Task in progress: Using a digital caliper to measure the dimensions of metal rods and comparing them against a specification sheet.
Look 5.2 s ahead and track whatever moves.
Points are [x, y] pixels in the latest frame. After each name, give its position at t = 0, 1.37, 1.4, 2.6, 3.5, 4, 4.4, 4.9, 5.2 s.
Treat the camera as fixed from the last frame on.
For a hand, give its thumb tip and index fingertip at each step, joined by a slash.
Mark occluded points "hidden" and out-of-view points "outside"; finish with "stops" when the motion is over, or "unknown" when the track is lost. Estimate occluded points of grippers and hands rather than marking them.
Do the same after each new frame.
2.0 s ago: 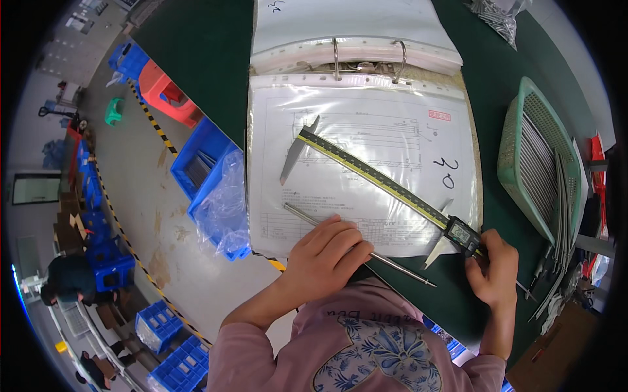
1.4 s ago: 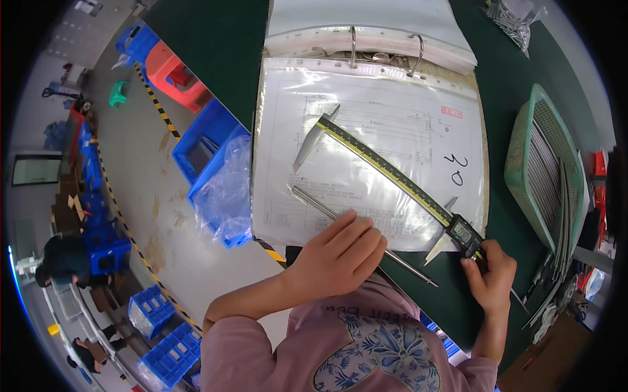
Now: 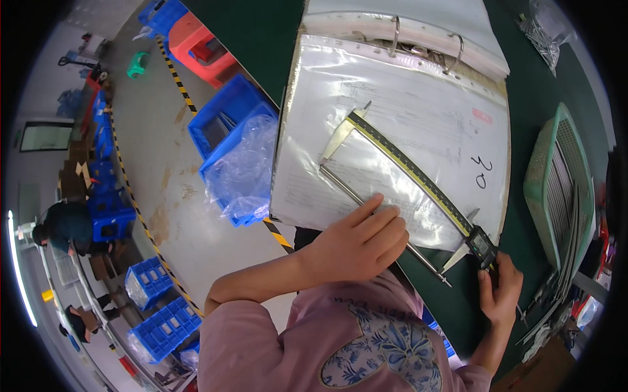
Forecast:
digital caliper with black and yellow scale: [432, 188] [425, 190] [425, 190] [418, 197] [415, 196] [414, 191] [415, 194] stops
steel rod with pointed tip: [388, 227] [380, 228] [380, 228] [372, 232] stops
left hand: [389, 240]/[400, 234] [377, 234]/[390, 229] [378, 234]/[391, 229] [363, 226]/[376, 223] [369, 233]/[382, 230] [360, 227]/[376, 222] stops
right hand: [482, 272]/[491, 256] [479, 273]/[491, 253] [480, 273]/[492, 253] [468, 271]/[488, 260] [473, 278]/[488, 265] [468, 269]/[488, 260] stops

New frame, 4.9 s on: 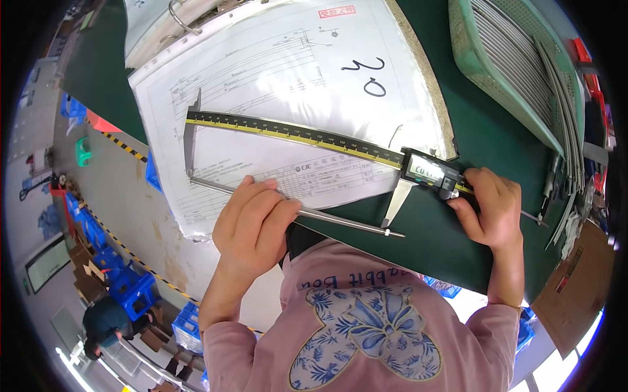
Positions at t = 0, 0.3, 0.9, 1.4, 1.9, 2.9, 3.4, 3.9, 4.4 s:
digital caliper with black and yellow scale: [339, 144] [334, 147] [342, 139] [352, 128] [352, 129] [339, 140] [336, 142] [330, 146] [343, 139]
steel rod with pointed tip: [297, 211] [296, 213] [298, 208] [305, 200] [306, 202] [296, 211] [295, 211] [295, 212] [302, 207]
left hand: [288, 208]/[293, 201] [287, 209]/[291, 203] [295, 214]/[297, 202] [308, 203]/[313, 196] [308, 205]/[315, 197] [286, 208]/[293, 201] [288, 206]/[292, 201] [287, 208]/[290, 202] [304, 207]/[305, 201]
right hand: [449, 201]/[466, 181] [443, 203]/[465, 185] [453, 196]/[468, 179] [461, 191]/[472, 175] [465, 193]/[472, 174] [449, 200]/[465, 179] [446, 201]/[466, 181] [442, 201]/[463, 184] [448, 199]/[467, 183]

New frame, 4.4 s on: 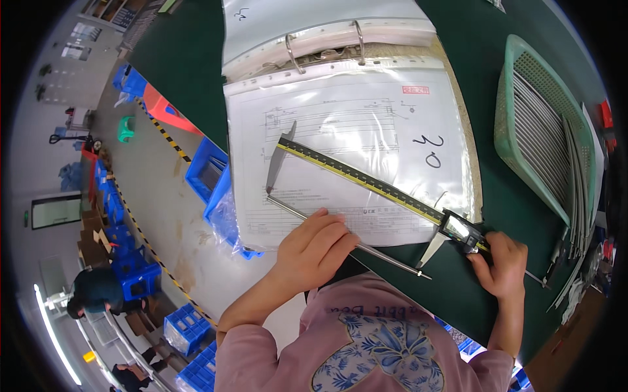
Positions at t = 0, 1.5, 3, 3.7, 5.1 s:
steel rod with pointed tip: [347, 241] [340, 243] [342, 240] [346, 239] [381, 242]
left hand: [348, 241]/[352, 237] [334, 239]/[340, 235] [336, 238]/[340, 234] [339, 240]/[348, 234] [379, 227]/[391, 232]
right hand: [467, 256]/[486, 244] [459, 262]/[480, 245] [461, 256]/[481, 243] [467, 254]/[482, 244] [446, 249]/[465, 237]

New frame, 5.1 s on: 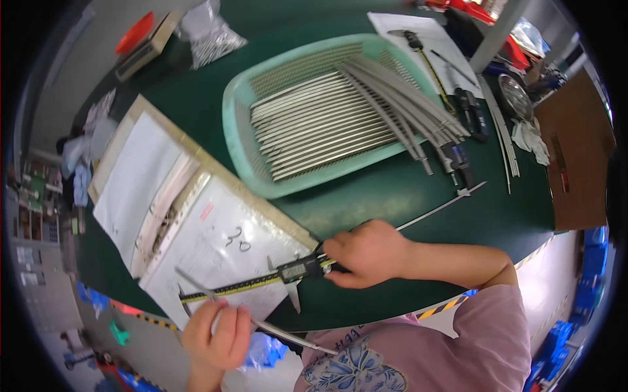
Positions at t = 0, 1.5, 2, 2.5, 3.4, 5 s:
digital caliper with black and yellow scale: [257, 282] [260, 279] [261, 284] [277, 259] [268, 227] [280, 243]
steel rod with pointed tip: hidden hidden [327, 135] [222, 267] [240, 321] [267, 305]
left hand: [245, 313]/[248, 312] [311, 161]/[301, 150] [311, 147]/[310, 142] [205, 293]/[198, 286] [263, 321]/[255, 314] [298, 310]/[295, 303]
right hand: [333, 275]/[342, 253] [326, 273]/[334, 252] [331, 278]/[343, 255] [348, 259]/[353, 237] [360, 241]/[366, 225] [364, 250]/[364, 229]

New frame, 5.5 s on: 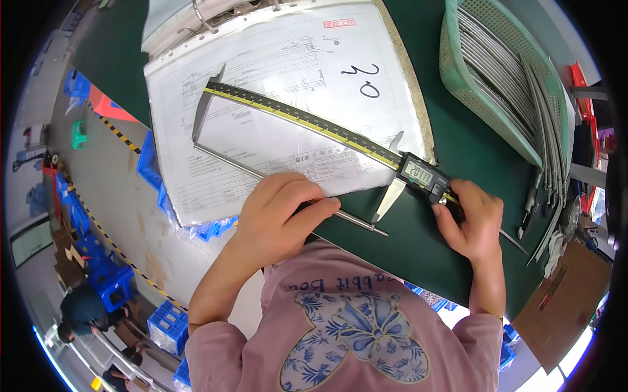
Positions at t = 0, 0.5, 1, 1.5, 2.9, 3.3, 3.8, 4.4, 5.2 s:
digital caliper with black and yellow scale: [341, 134] [336, 135] [335, 135] [329, 139] [271, 98] [341, 143] [340, 142] [332, 137] [343, 124]
steel rod with pointed tip: [291, 194] [290, 193] [289, 193] [288, 192] [504, 112] [540, 135] hidden hidden hidden
steel rod with pointed tip: hidden hidden hidden hidden hidden hidden [476, 95] [466, 83] [172, 201]
left hand: [314, 214]/[331, 204] [312, 214]/[328, 203] [312, 214]/[330, 201] [311, 212]/[327, 204] [493, 167]/[516, 174] [533, 148]/[542, 153] [469, 96]/[469, 88] [455, 72]/[456, 84] [162, 181]/[143, 167]
right hand: [436, 205]/[451, 188] [435, 206]/[451, 192] [427, 204]/[451, 197] [423, 205]/[452, 206] [411, 200]/[432, 195] [397, 199]/[421, 193] [401, 201]/[422, 195] [405, 202]/[430, 197] [425, 197]/[441, 180]

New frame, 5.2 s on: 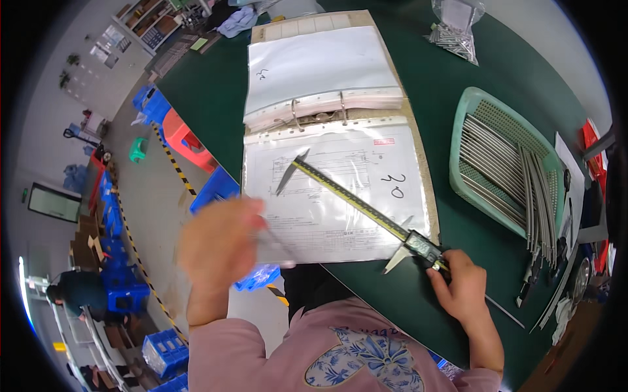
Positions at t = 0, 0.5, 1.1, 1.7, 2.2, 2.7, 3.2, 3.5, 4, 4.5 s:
digital caliper with black and yellow scale: [374, 214] [390, 201] [399, 210] [382, 217] [376, 222] [374, 223] [369, 225] [366, 223] [373, 226] [372, 222]
steel rod with pointed tip: [267, 233] [345, 249] [347, 246] [336, 252] [334, 256] [334, 256] [334, 257] [330, 257] [382, 259] [530, 208]
left hand: [261, 221]/[258, 209] [373, 276]/[382, 267] [376, 275]/[384, 266] [363, 276]/[368, 273] [353, 275]/[361, 273] [352, 275]/[359, 273] [351, 276]/[358, 274] [346, 271]/[353, 273] [390, 267]/[397, 268] [527, 214]/[535, 216]
right hand: [430, 273]/[443, 259] [450, 268]/[459, 251] [453, 272]/[462, 258] [444, 277]/[455, 261] [438, 279]/[452, 264] [436, 280]/[452, 267] [433, 283]/[449, 271] [428, 284]/[447, 268] [425, 278]/[441, 273] [414, 272]/[432, 266]

